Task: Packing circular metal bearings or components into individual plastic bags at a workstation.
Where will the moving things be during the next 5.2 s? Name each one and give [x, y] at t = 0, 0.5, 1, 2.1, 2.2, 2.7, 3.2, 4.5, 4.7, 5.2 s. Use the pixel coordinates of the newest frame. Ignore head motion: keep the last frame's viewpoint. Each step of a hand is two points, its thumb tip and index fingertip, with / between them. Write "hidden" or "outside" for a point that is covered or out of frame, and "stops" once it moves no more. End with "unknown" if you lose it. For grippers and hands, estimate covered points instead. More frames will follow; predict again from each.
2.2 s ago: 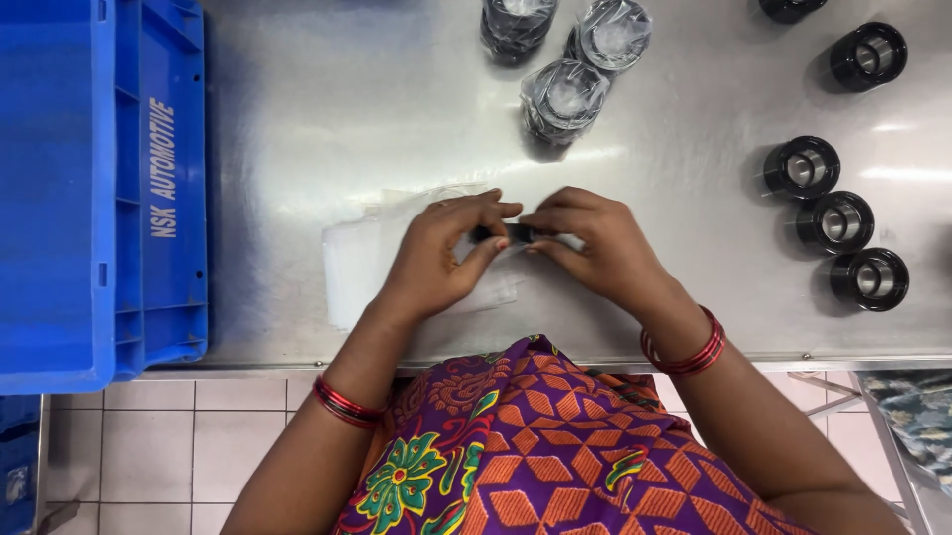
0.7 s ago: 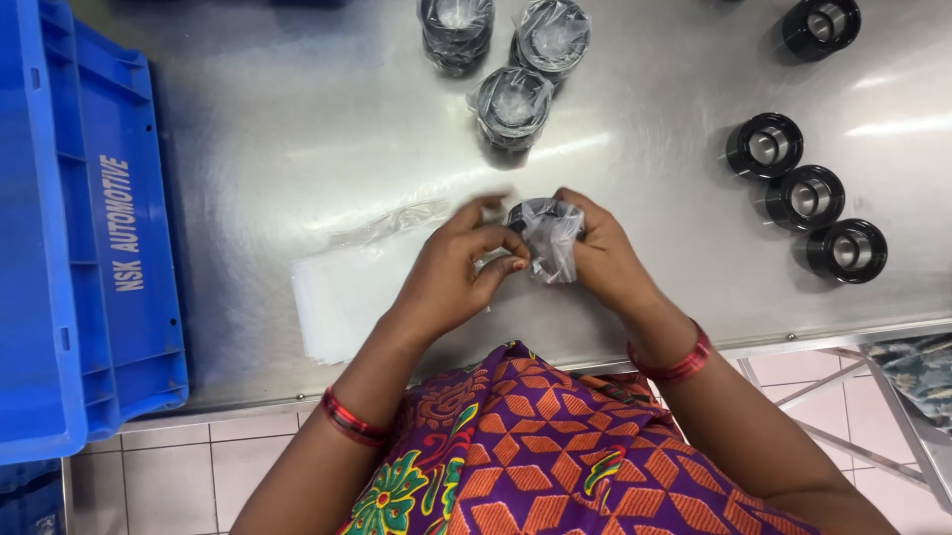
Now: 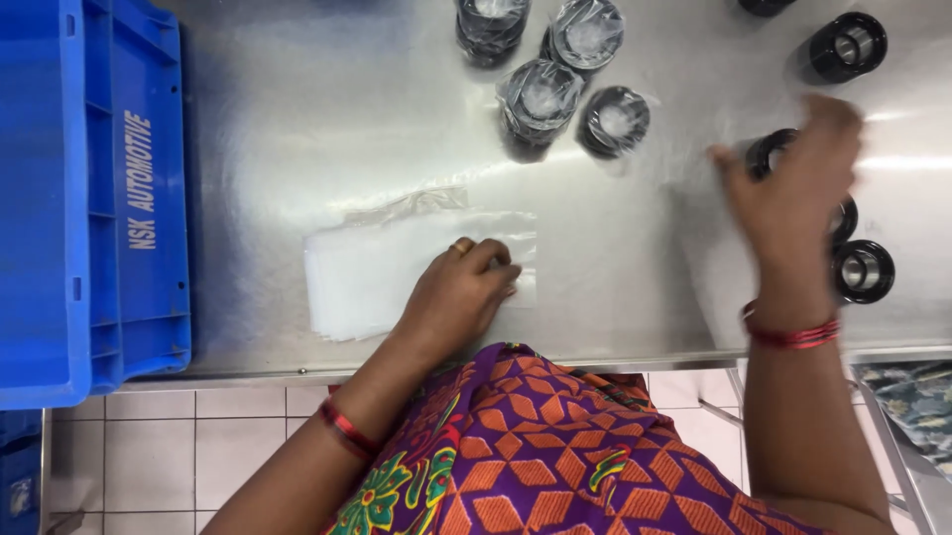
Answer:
black metal ring: [773, 155] [712, 221] [596, 252] [514, 218] [557, 209] [642, 222] [581, 231] [588, 218] [636, 205] [643, 118]
clear plastic bag: [483, 253] [528, 242] [524, 244] [442, 219] [467, 202] [520, 211] [524, 228] [587, 231] [631, 211] [643, 119]
left hand: [506, 284]/[511, 269] [558, 247]/[557, 245] [541, 266]/[539, 261] [473, 226]/[459, 222] [498, 234]/[491, 227] [550, 246]/[547, 239] [536, 226]/[539, 217] [559, 254]/[557, 241] [598, 256]/[600, 230] [601, 263]/[599, 259]
right hand: [704, 161]/[802, 111] [682, 249]/[710, 182] [607, 276]/[596, 209] [549, 229]/[544, 204] [589, 224]/[591, 202] [669, 244]/[677, 228] [602, 243]/[607, 221] [602, 232]/[585, 221] [623, 203]/[627, 192] [760, 210]/[827, 125]

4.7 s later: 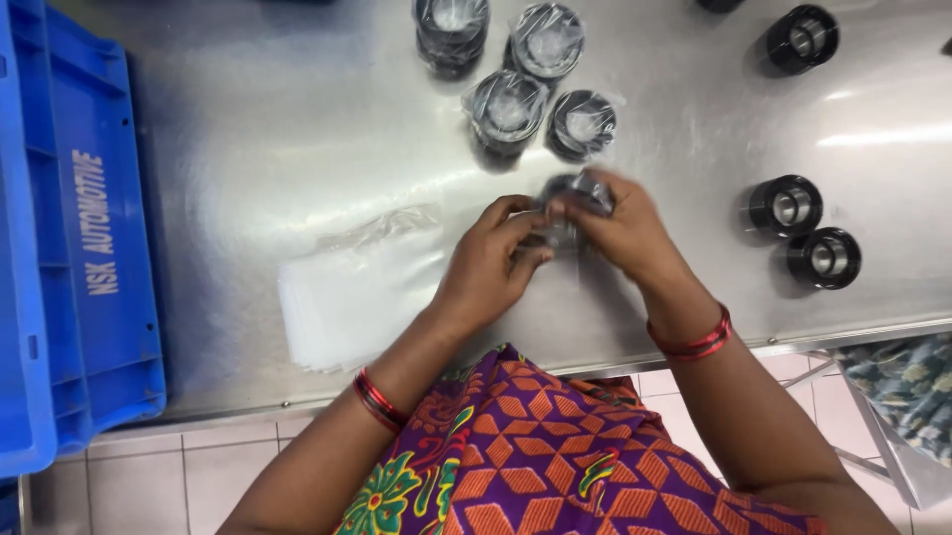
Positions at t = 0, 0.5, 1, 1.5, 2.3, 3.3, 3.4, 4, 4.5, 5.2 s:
black metal ring: [576, 201] [570, 115] stops
black metal ring: [785, 207] [785, 207] [644, 229] [557, 246] [479, 227] [522, 225] [527, 218] [460, 232] [415, 238] [512, 225]
clear plastic bag: [570, 208] [570, 115] stops
clear plastic bag: hidden [511, 245] [511, 227] [495, 212] [375, 229] [430, 233] [432, 234] [403, 211] [387, 230] [515, 233]
left hand: [546, 255]/[546, 229] [554, 261]/[551, 257] [558, 258]/[553, 251] [531, 240]/[533, 230] [437, 234]/[434, 223] [473, 243]/[475, 233] [472, 245]/[474, 234] [469, 241]/[468, 233] [437, 226]/[435, 220] [503, 272]/[505, 257]
right hand: [566, 199]/[570, 187] [702, 189]/[753, 99] [620, 265]/[634, 198] [563, 245]/[576, 209] [525, 232]/[521, 209] [567, 230]/[568, 210] [567, 225]/[569, 205] [478, 248]/[479, 222] [465, 231]/[458, 206] [509, 236]/[522, 216]

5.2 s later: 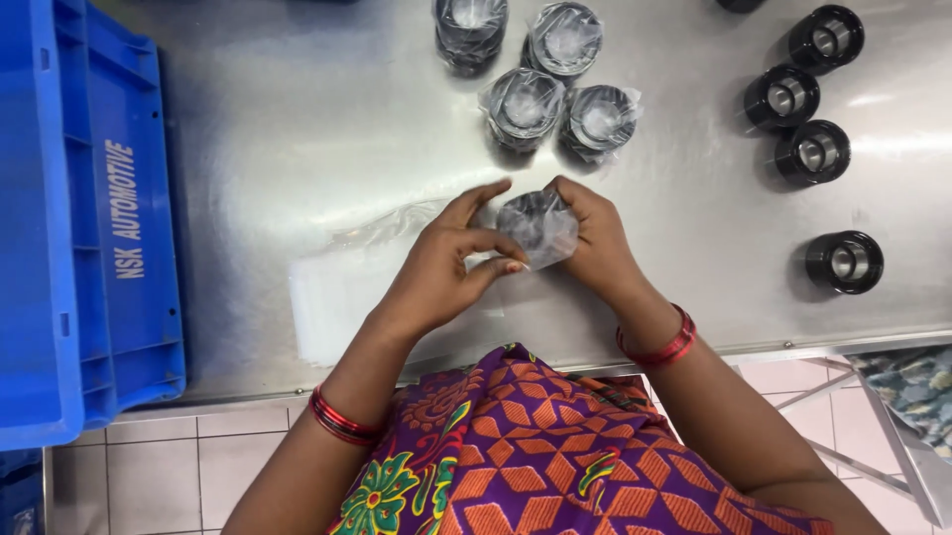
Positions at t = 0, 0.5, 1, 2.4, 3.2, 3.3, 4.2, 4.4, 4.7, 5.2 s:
black metal ring: [535, 224] [625, 131] [598, 111] stops
black metal ring: [782, 98] [782, 98] [755, 88] [512, 240] [495, 233] [550, 220] [486, 246] [445, 247] [456, 249] [525, 242]
clear plastic bag: [538, 232] [622, 134] [600, 111] stops
clear plastic bag: hidden hidden [483, 304] [459, 248] [399, 245] [454, 250] [451, 246] [442, 248] [485, 258] [528, 261]
left hand: [522, 272]/[525, 257] [518, 272]/[523, 240] [508, 306]/[507, 298] [504, 251]/[502, 243] [450, 241]/[444, 237] [494, 244]/[490, 238] [492, 240]/[493, 234] [474, 233]/[476, 231] [475, 217]/[474, 224] [511, 279]/[509, 264]
right hand: [528, 237]/[542, 218] [620, 160]/[627, 137] [705, 117]/[768, 68] [520, 254]/[514, 225] [547, 234]/[538, 214] [597, 229]/[590, 208] [516, 249]/[505, 224] [493, 260]/[491, 206] [501, 285]/[505, 187] [529, 252]/[529, 240]

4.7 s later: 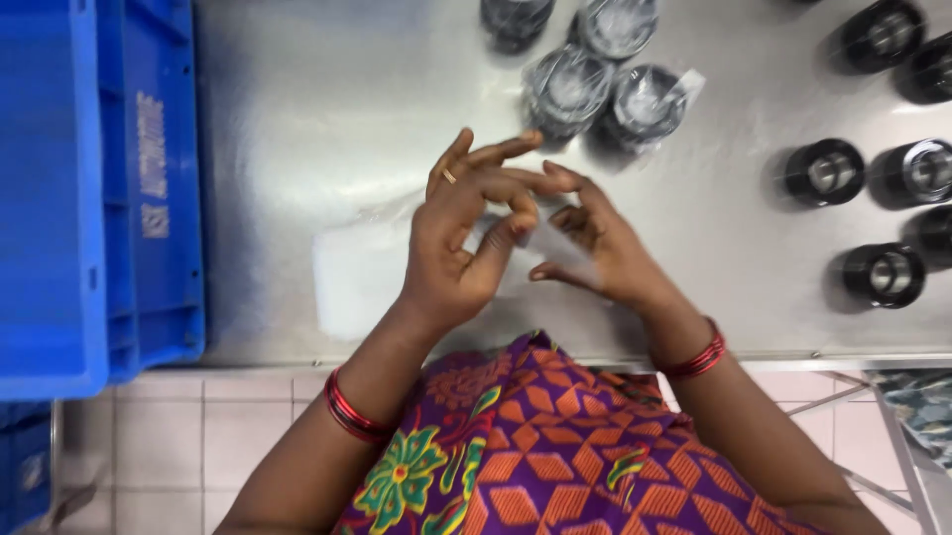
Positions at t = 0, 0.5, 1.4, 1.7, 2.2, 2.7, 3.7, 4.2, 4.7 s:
black metal ring: [510, 230] [569, 231] [695, 174] [695, 174] [695, 174] [695, 174] [695, 174] [695, 174] hidden
black metal ring: [824, 172] [824, 172] [799, 205] [736, 223] [736, 223] [616, 278] [614, 251] [688, 187] [614, 167]
clear plastic bag: [535, 242] [570, 250] [695, 174] [695, 174] [695, 174] [695, 174] [695, 174] [695, 174] hidden
clear plastic bag: hidden hidden [564, 244] [570, 239] [568, 244] [570, 250] [615, 259] [690, 186] [614, 167]
left hand: [518, 200]/[515, 207] [539, 268]/[539, 252] [597, 256]/[592, 253] [586, 271]/[585, 261] [576, 259]/[576, 252] [588, 271]/[586, 264] [571, 269]/[584, 256] [547, 248]/[551, 214] [450, 264]/[449, 242]
right hand: [528, 274]/[542, 172] [560, 242]/[561, 230] [757, 234]/[798, 160] [660, 263]/[674, 237] [665, 262]/[701, 210] [623, 280]/[631, 241] [620, 254]/[600, 246] [641, 226]/[707, 156] [573, 206]/[714, 96]

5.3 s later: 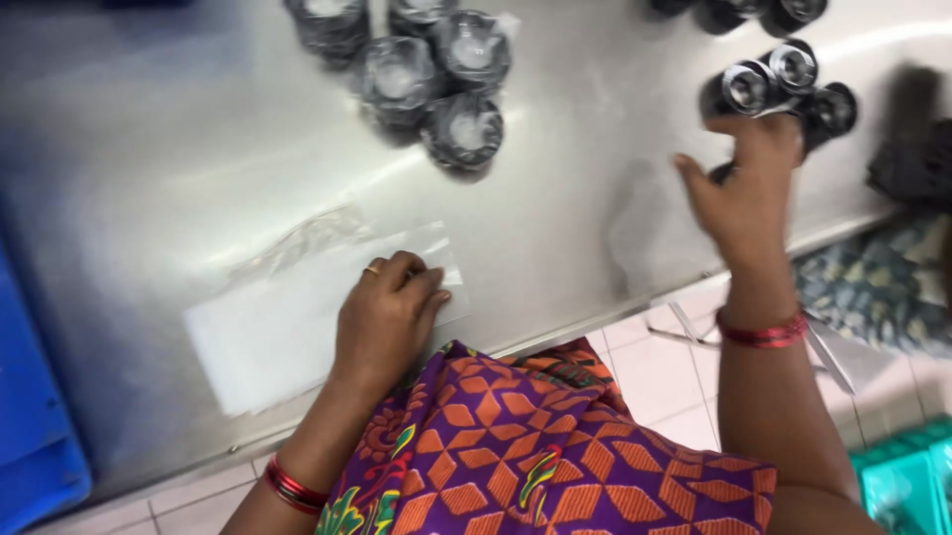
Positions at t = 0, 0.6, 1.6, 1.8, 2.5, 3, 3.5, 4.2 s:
black metal ring: [732, 175] [576, 211] [500, 253] [468, 273] [341, 286] [441, 237] [476, 128] [452, 130]
clear plastic bag: [402, 275] [425, 254] [422, 267] [415, 272] [392, 276] [457, 248] [479, 127] [458, 128]
left hand: [447, 297]/[443, 279] [462, 258]/[460, 250] [447, 262]/[443, 254] [448, 266]/[443, 261] [378, 230]/[376, 230] [442, 276]/[445, 255] [445, 266]/[440, 222] [432, 269]/[427, 236]
right hand: [671, 173]/[714, 130] [574, 245]/[578, 176] [509, 275]/[498, 193] [472, 260]/[484, 200] [458, 301]/[434, 163] [467, 252]/[456, 233] [481, 166]/[509, 123] [458, 163]/[501, 113]

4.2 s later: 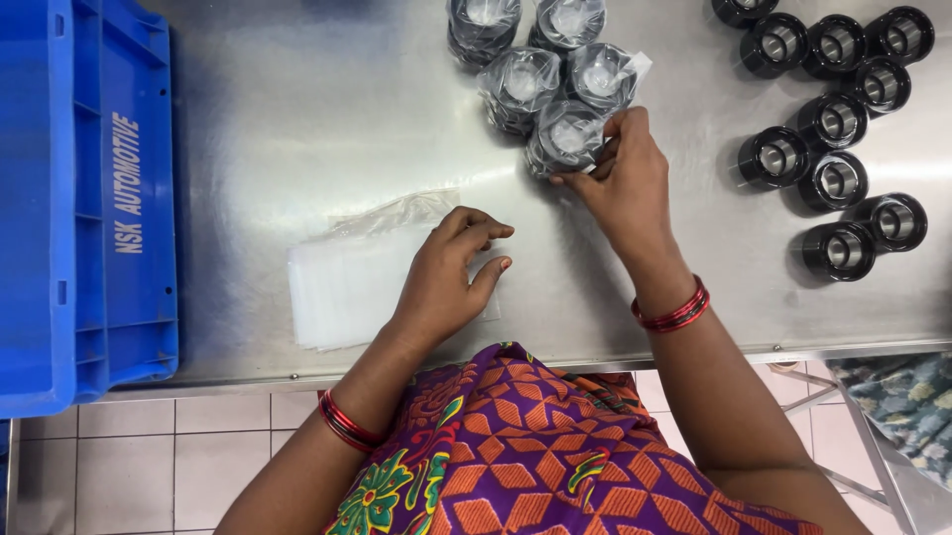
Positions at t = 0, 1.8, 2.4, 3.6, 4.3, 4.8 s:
black metal ring: [570, 137] [560, 107] stops
black metal ring: [773, 158] [773, 158] [751, 142] [642, 201] [642, 201] [625, 225]
clear plastic bag: [570, 137] [560, 107] stops
clear plastic bag: hidden [422, 276] [469, 253] [509, 249] [519, 255] [496, 263]
left hand: [506, 263]/[510, 231] [467, 277]/[471, 259] [493, 290]/[494, 270] [540, 259]/[523, 235] [535, 259]/[530, 244] [541, 277]/[536, 265]
right hand: [552, 171]/[608, 132] [656, 312]/[685, 261] [726, 182]/[768, 121] [535, 244]/[534, 251] [571, 250]/[579, 266] [608, 264]/[620, 194]

